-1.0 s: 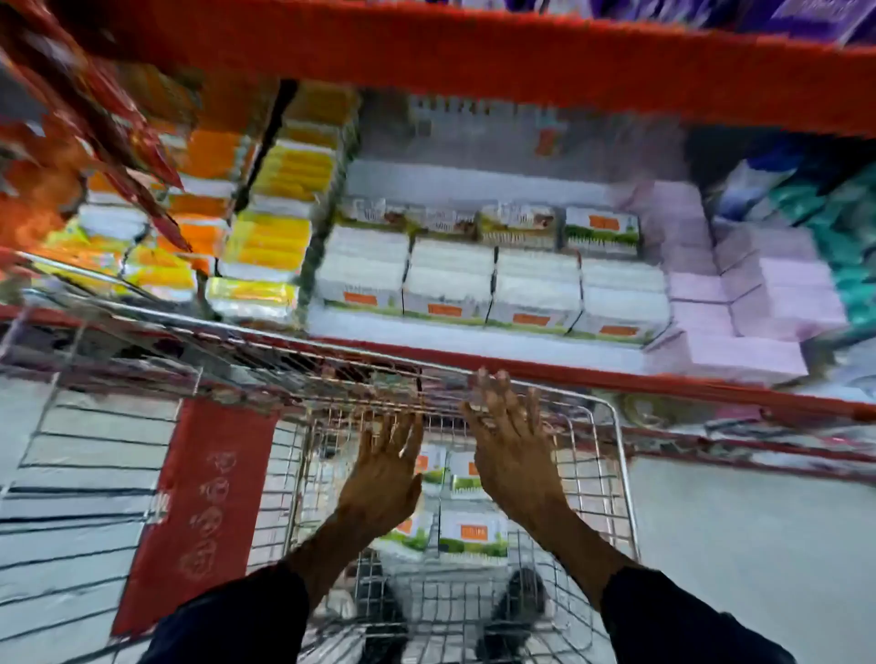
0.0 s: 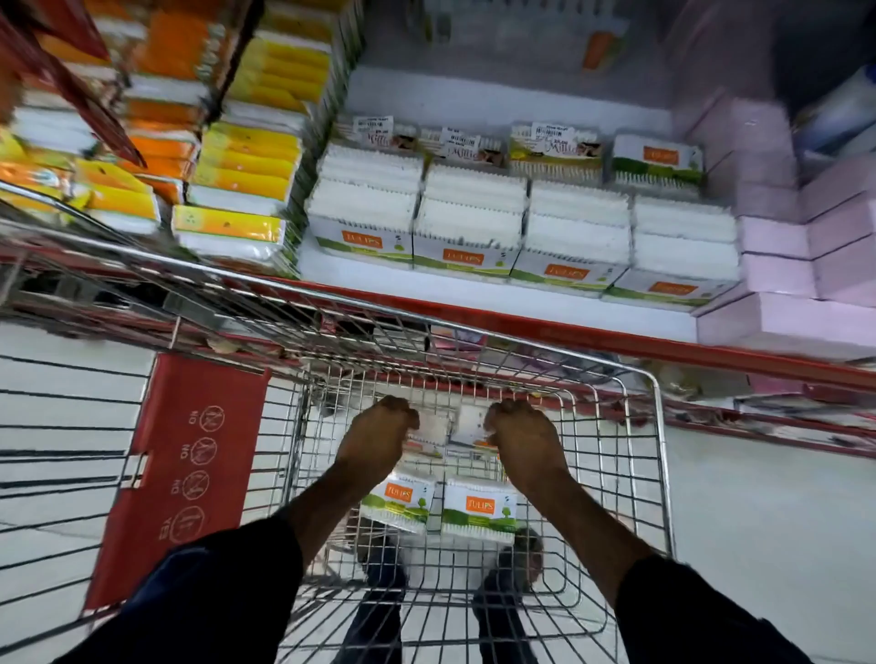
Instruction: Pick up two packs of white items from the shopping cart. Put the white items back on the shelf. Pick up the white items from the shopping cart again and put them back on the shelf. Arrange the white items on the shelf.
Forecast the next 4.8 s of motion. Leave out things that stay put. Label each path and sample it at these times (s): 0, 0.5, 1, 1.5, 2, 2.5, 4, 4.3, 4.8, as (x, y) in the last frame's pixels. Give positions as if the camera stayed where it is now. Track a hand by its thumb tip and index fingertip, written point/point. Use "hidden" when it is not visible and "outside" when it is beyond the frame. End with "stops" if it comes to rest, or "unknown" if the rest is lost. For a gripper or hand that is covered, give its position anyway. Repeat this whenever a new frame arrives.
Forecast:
white cotton swab pack: (426, 429) (341, 332) (358, 236) (367, 258) (369, 259) (354, 257) stops
white cotton swab pack: (474, 426) (486, 327) (452, 253) (438, 269) (438, 268) (455, 270) stops
white cotton swab pack: (398, 500) (398, 500) (398, 500) (398, 500) (398, 500) (398, 500) (614, 283) (633, 269) (597, 289)
white cotton swab pack: (479, 509) (479, 509) (479, 509) (479, 509) (479, 509) (479, 509) (752, 281) (722, 282) (666, 300)
left hand: (387, 432)/(416, 420) (302, 372)/(331, 345) (314, 263)/(340, 236) (320, 279)/(350, 253) (329, 283)/(349, 246) (401, 486)/(415, 440) (575, 327)/(616, 288) (604, 295)/(639, 271) (561, 318)/(600, 293)
right hand: (505, 446)/(494, 430) (530, 381)/(516, 339) (491, 314)/(472, 270) (473, 302)/(458, 272) (466, 297)/(452, 262) (491, 517)/(486, 478) (800, 334)/(803, 296) (772, 324)/(762, 295) (715, 355)/(700, 311)

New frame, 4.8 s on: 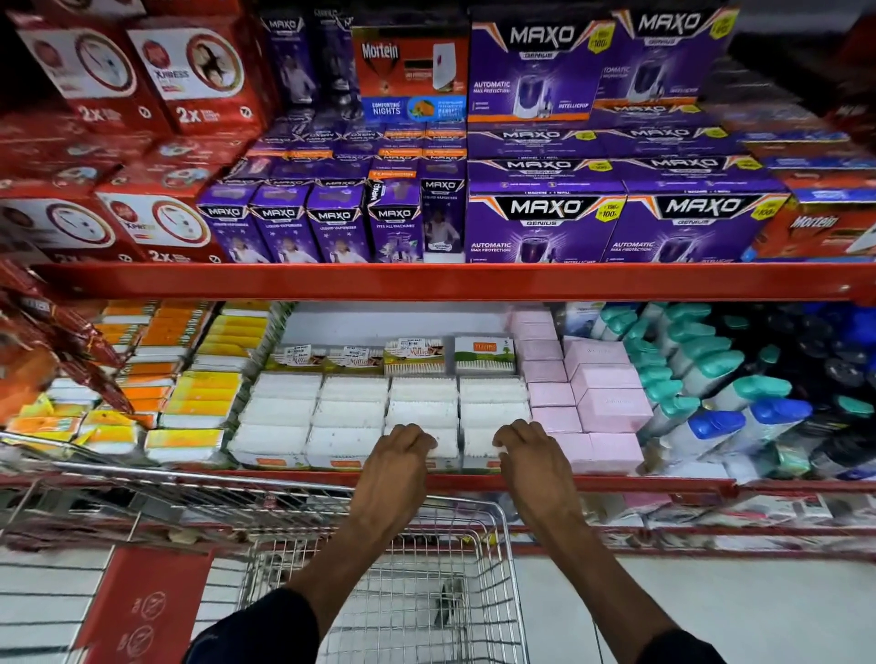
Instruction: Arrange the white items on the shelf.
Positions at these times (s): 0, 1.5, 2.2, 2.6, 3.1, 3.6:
white cotton swab pack: (486, 448) (506, 449) (506, 449) (506, 449) (506, 449) hidden
left hand: (407, 473)/(430, 451) (294, 469)/(303, 443) (286, 487)/(281, 441) (324, 493)/(313, 442) (418, 500)/(412, 447) (402, 457)/(380, 386)
right hand: (520, 483)/(499, 453) (383, 463)/(365, 446) (318, 488)/(327, 441) (343, 488)/(363, 430) (453, 475)/(474, 428) (430, 428)/(463, 361)

